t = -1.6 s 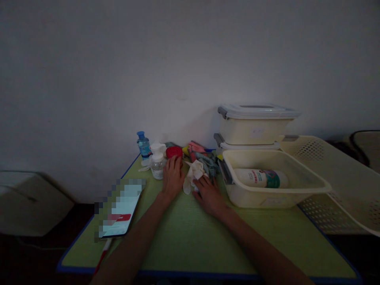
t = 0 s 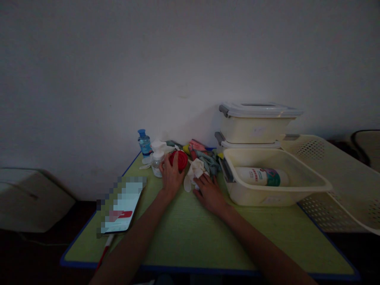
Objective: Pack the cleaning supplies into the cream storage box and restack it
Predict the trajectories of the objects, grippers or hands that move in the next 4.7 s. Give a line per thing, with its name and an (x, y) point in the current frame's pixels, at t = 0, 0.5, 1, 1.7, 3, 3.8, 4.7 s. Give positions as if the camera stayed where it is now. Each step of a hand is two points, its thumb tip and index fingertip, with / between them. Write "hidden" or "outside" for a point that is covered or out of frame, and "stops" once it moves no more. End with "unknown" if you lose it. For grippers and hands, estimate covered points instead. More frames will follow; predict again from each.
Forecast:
left hand: (184, 165)/(177, 152) (187, 165)/(178, 154) (185, 165)/(182, 159) (165, 159)/(149, 151) (188, 177)/(196, 164) (185, 176)/(185, 177) (170, 170)/(175, 161)
right hand: (195, 189)/(193, 178) (195, 190)/(192, 179) (196, 189)/(192, 178) (195, 189)/(192, 179) (198, 187)/(194, 186) (197, 188)/(192, 187) (200, 187)/(195, 181)

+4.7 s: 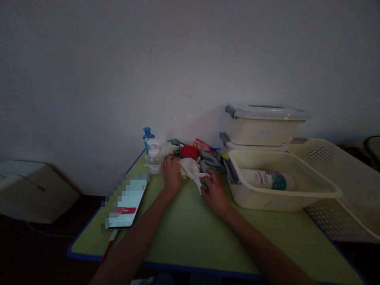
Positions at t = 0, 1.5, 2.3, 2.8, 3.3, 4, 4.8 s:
white rubber glove: (192, 170) (179, 178) stops
large yellow sponge: hidden hidden hidden hidden (200, 138) (192, 141) (191, 146)
pink cloth: (202, 146) (202, 146) (202, 146) (202, 146) (209, 147) (212, 153) (212, 153)
left hand: (174, 169)/(179, 160) (204, 150)/(199, 141) (200, 129)/(198, 126) unknown
right hand: (203, 187)/(199, 181) (197, 195)/(193, 193) stops

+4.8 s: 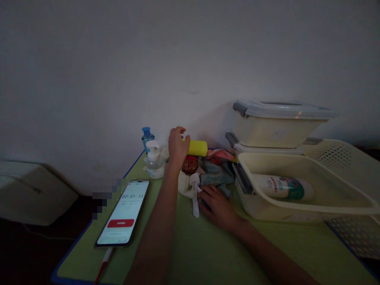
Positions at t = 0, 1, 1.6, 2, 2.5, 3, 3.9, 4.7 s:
yellow and green scouring sponge: (235, 159) (234, 165) (220, 160) (206, 172) (204, 175) (203, 175) (205, 179) (204, 180)
left hand: (187, 136)/(186, 130) (231, 173)/(235, 165) (216, 167)/(215, 157) (200, 176)/(197, 173) (197, 176)/(193, 174) (201, 180)/(193, 179) (194, 171)/(200, 169) (198, 182)/(198, 170)
right hand: (200, 202)/(197, 201) (200, 203)/(194, 195) (200, 202)/(196, 199) (200, 202)/(196, 200) (203, 189)/(204, 182) (208, 184)/(206, 172) (209, 189)/(207, 174) (200, 195)/(213, 174)

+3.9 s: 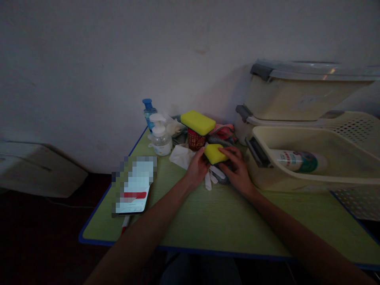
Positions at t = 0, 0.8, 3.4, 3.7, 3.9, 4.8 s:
yellow and green scouring sponge: (216, 154) (216, 155) (212, 169) (248, 156) (300, 133) (364, 150)
left hand: (204, 146)/(210, 144) (209, 157)/(208, 145) unknown
right hand: (220, 163)/(218, 149) (211, 169)/(225, 148) (211, 180)/(217, 153) (246, 174)/(246, 129) (289, 153)/(288, 108) (348, 154)/(336, 145)

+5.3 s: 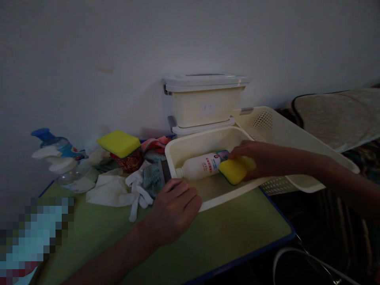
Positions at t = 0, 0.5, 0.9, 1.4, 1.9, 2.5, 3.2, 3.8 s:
yellow and green scouring sponge: (236, 169) (231, 179) (230, 181) (233, 183) (227, 177) stops
left hand: (200, 198)/(195, 208) (201, 204)/(196, 215) (200, 204)/(196, 216) (200, 206)/(197, 218) (201, 208)/(196, 219) (204, 197)/(191, 201) (150, 187)/(144, 164) (128, 193)/(133, 186)
right hand: (241, 177)/(227, 161) (239, 178)/(231, 174) (243, 170)/(225, 179) (243, 179)/(228, 189) unknown

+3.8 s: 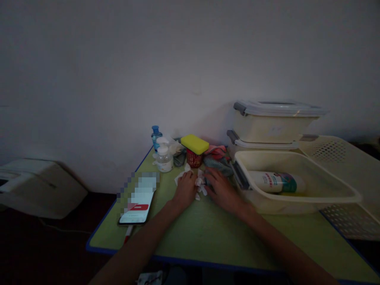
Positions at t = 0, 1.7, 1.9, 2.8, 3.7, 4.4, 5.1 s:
white rubber glove: (191, 179) (184, 183) stops
white trigger spray head with tube: hidden hidden hidden (213, 150) (210, 174) (211, 177) (205, 169)
grey-green cloth: (218, 168) (210, 201) (211, 199) (207, 204) stops
right hand: (207, 186)/(203, 177) (203, 188)/(200, 185) (203, 189)/(200, 184) (202, 190)/(198, 180) (215, 185)/(207, 170) (210, 183)/(206, 180) (211, 178)/(205, 173)

